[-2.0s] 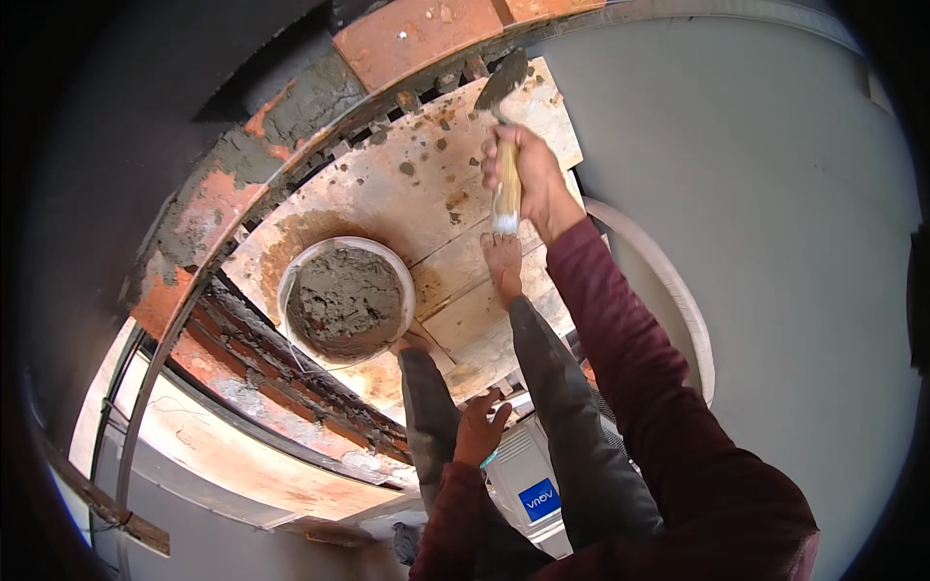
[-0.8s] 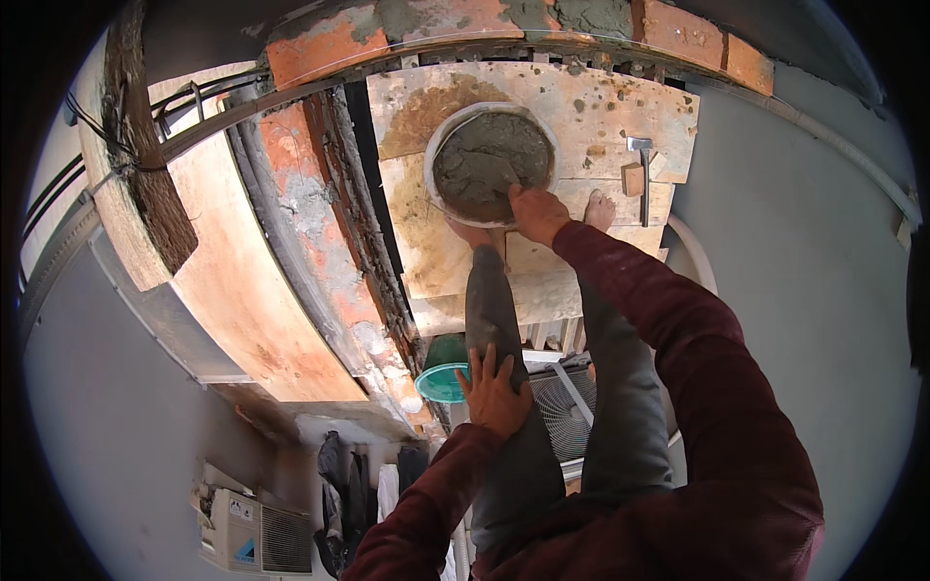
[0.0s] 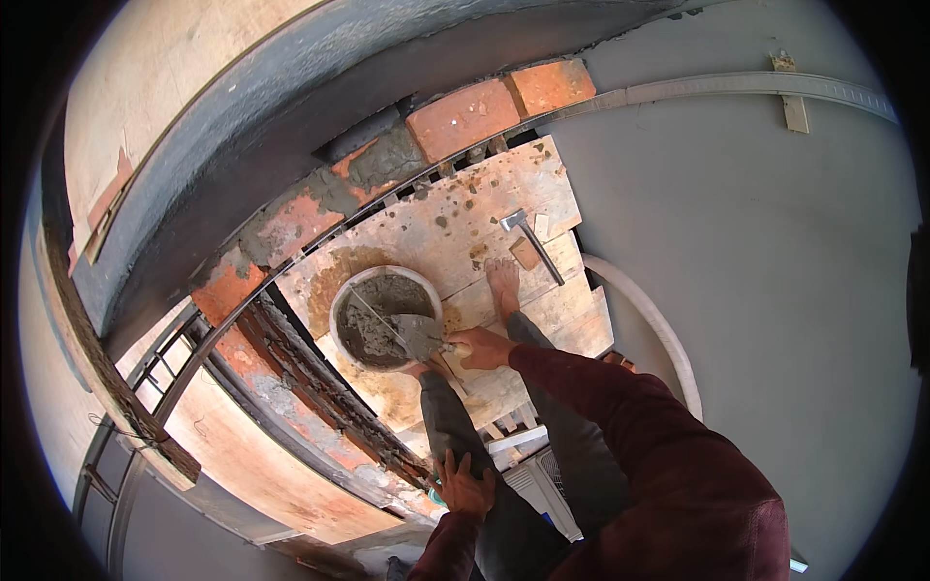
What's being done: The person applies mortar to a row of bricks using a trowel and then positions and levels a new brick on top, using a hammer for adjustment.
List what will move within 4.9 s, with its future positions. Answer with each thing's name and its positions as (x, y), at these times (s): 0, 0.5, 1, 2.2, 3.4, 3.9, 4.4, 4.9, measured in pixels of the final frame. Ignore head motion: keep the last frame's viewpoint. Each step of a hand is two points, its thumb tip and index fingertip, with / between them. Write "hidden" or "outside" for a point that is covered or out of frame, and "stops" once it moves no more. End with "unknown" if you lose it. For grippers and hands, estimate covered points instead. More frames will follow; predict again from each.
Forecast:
wooden-handled trowel: (423, 337) (444, 308) (437, 331) (600, 81) (594, 74) (600, 81) (545, 75) (558, 122)
left hand: (490, 474)/(467, 454) (473, 401)/(439, 371) (341, 419)/(329, 409) (486, 459)/(461, 444) (488, 458)/(464, 446) unknown
right hand: (461, 363)/(445, 339) (480, 335)/(467, 317) (480, 353)/(464, 334) (605, 83)/(597, 86) (594, 83)/(585, 85) (591, 87)/(584, 88) (527, 69)/(520, 79) (568, 158)/(564, 166)

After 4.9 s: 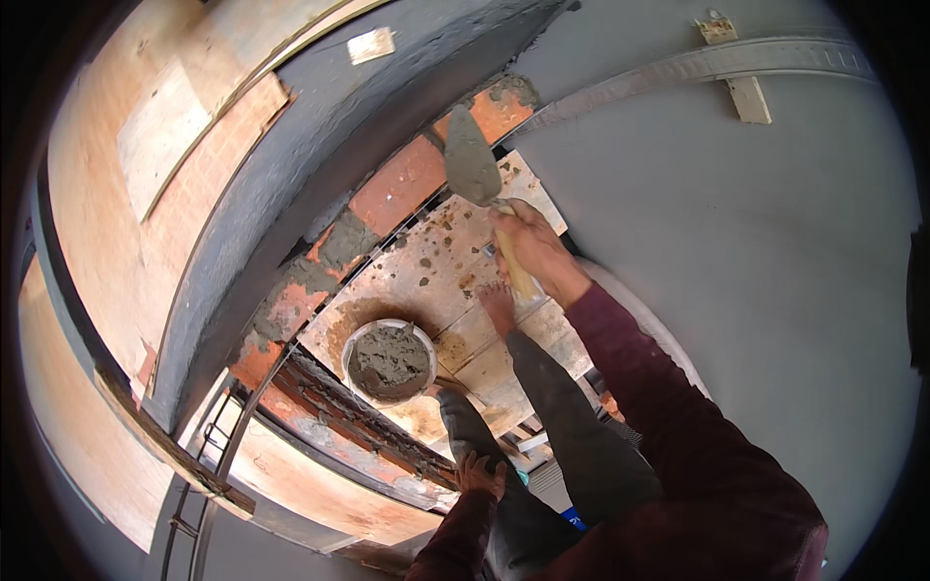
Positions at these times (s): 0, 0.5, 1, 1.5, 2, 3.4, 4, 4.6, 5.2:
wooden-handled trowel: (477, 177) (403, 350) (411, 361) (424, 366) (538, 254) (515, 98) (516, 110) (511, 111) (565, 178)
left hand: (505, 466)/(488, 457) (505, 476)/(491, 463) (504, 476)/(490, 462) (493, 478)/(479, 463) (488, 468)/(473, 454) (486, 217)/(464, 180) (479, 155)/(447, 115) (479, 147)/(446, 115) (481, 155)/(448, 114)
right hand: (491, 216)/(494, 221) (444, 358)/(434, 346) (436, 379)/(430, 363) (466, 380)/(450, 361) (545, 336)/(538, 314) (519, 99)/(511, 109) (519, 117)/(512, 130) (511, 128)/(508, 140) (577, 229)/(581, 204)

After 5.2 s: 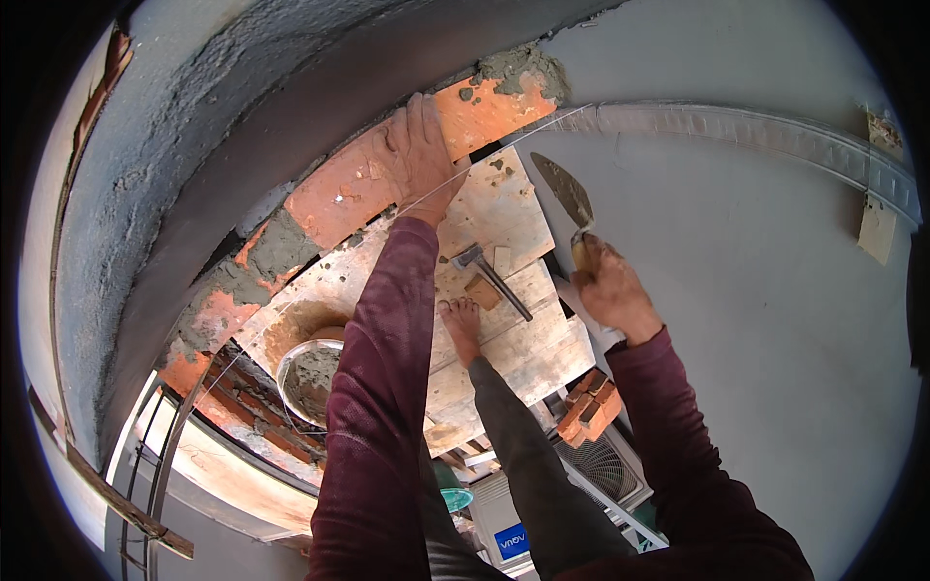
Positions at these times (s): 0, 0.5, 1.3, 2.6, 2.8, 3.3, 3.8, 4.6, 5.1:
wooden-handled trowel: (573, 206) (572, 172) (537, 107) (511, 254) (413, 393) (359, 402) (357, 378) (385, 430) (425, 453)
green plastic bucket: (456, 498) (456, 498) (456, 498) (456, 498) (456, 498) (456, 498) (456, 498) (440, 486) (425, 531)
left hand: (467, 156)/(432, 97) (462, 155)/(430, 100) (412, 208)/(372, 145) (460, 521)/(440, 503) (451, 517)/(439, 501) (443, 527)/(429, 513) (466, 520)/(447, 507) (455, 516)/(458, 504) (443, 553)/(458, 552)
right hand: (578, 276)/(586, 242) (573, 229)/(572, 216) (572, 139)/(546, 155) (498, 345)/(506, 314) (452, 425)/(455, 399) (390, 424)/(392, 406) (377, 386)/(366, 369) (441, 451)/(437, 444) (449, 480)/(452, 467)

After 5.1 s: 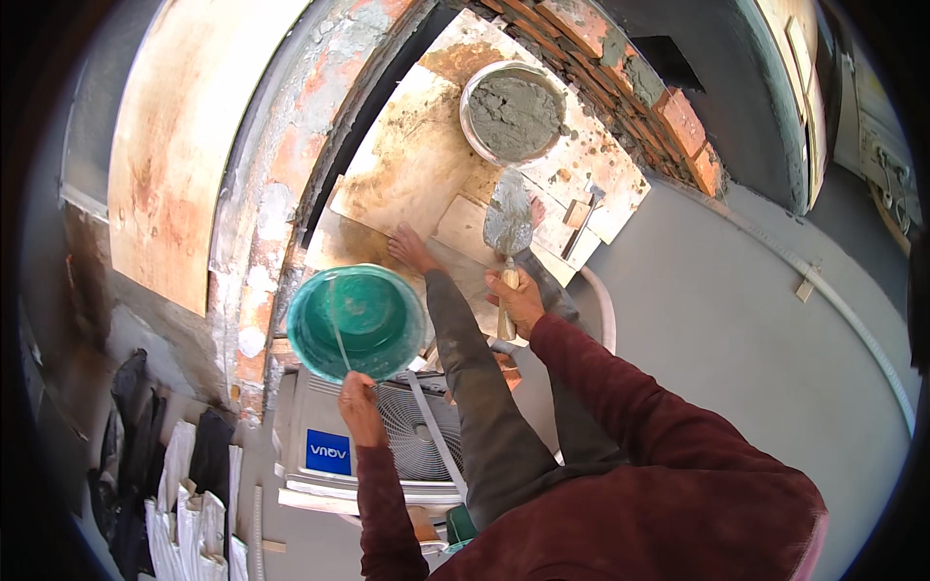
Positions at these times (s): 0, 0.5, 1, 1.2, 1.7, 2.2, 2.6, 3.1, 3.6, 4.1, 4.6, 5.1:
wooden-handled trowel: (509, 232) (604, 247) (633, 240) (633, 236) (634, 229) (612, 202) (539, 133) (551, 125) (531, 131) (536, 133) (513, 138) (528, 134)
green plastic bucket: (356, 322) (553, 235) (596, 205) (593, 198) (577, 193) (532, 222) (403, 277) (329, 342) stops
left hand: (348, 374)/(368, 386) (566, 319)/(562, 324) (628, 251)/(615, 254) (628, 241)/(614, 247) (622, 232)/(608, 236) (575, 290)/(573, 291) (443, 348)/(452, 355) (325, 380)/(342, 392) (311, 391)/(322, 398) (312, 385)/(322, 385) (428, 401)/(406, 376) (524, 443)/(523, 437)
right hand: (489, 278)/(494, 272) (574, 274)/(569, 276) (610, 256)/(601, 265) (611, 251)/(600, 262) (611, 243)/(600, 254) (595, 241)/(597, 243) (538, 165)/(545, 162) (571, 158)/(565, 143) (552, 151)/(550, 139) (540, 150)/(553, 149) (530, 142)/(522, 148) (550, 144)/(532, 154)

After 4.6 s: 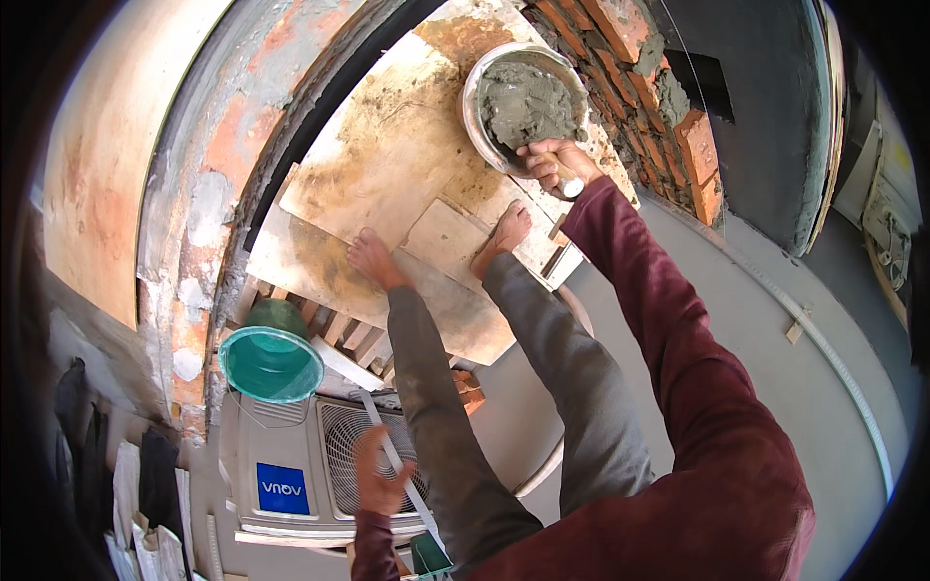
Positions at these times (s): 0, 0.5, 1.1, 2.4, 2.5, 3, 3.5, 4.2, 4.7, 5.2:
wooden-handled trowel: (523, 141) (548, 140) (537, 123) (515, 151) (515, 151) (571, 149) (666, 75) (657, 115) (638, 70) (663, 111)
left hand: (398, 456)/(370, 425) (515, 506)/(516, 501) (611, 383)/(599, 373) (545, 381)/(541, 374) (538, 352)/(531, 346) (507, 266)/(504, 259) (497, 263)/(495, 257) (503, 264)/(498, 256) stops
right hand: (543, 150)/(532, 156) (573, 157)/(549, 166) (549, 144)/(546, 164) (543, 195)/(533, 175) (544, 196)/(535, 178) (587, 196)/(582, 180) (650, 117)/(665, 103) (657, 143)/(654, 146) (642, 97)/(633, 109) (661, 135)/(657, 146)

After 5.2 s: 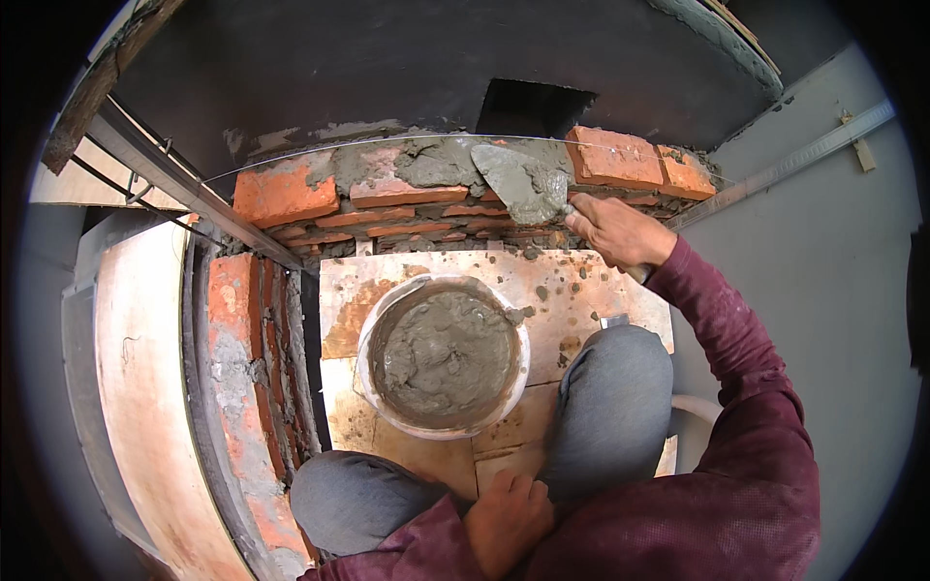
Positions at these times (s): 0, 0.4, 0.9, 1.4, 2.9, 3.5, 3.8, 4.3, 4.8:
wooden-handled trowel: (535, 193) (554, 203) (529, 248) (476, 310) (507, 319) (480, 153) (478, 173) (526, 200) (557, 210)
left hand: (533, 514)/(526, 513) (531, 513)/(527, 510) (532, 510)/(525, 507) (544, 527)/(537, 523) (513, 541)/(511, 526) (505, 536)/(504, 516) (503, 538)/(506, 517) (498, 542)/(504, 521) (508, 536)/(513, 510)
right hand: (561, 217)/(577, 225) (588, 238)/(592, 255) (555, 292)/(559, 287) (533, 315)/(527, 297) (582, 343)/(565, 335) (521, 188)/(531, 181) (509, 194)/(528, 193) (555, 223)/(573, 232) (589, 237)/(591, 248)

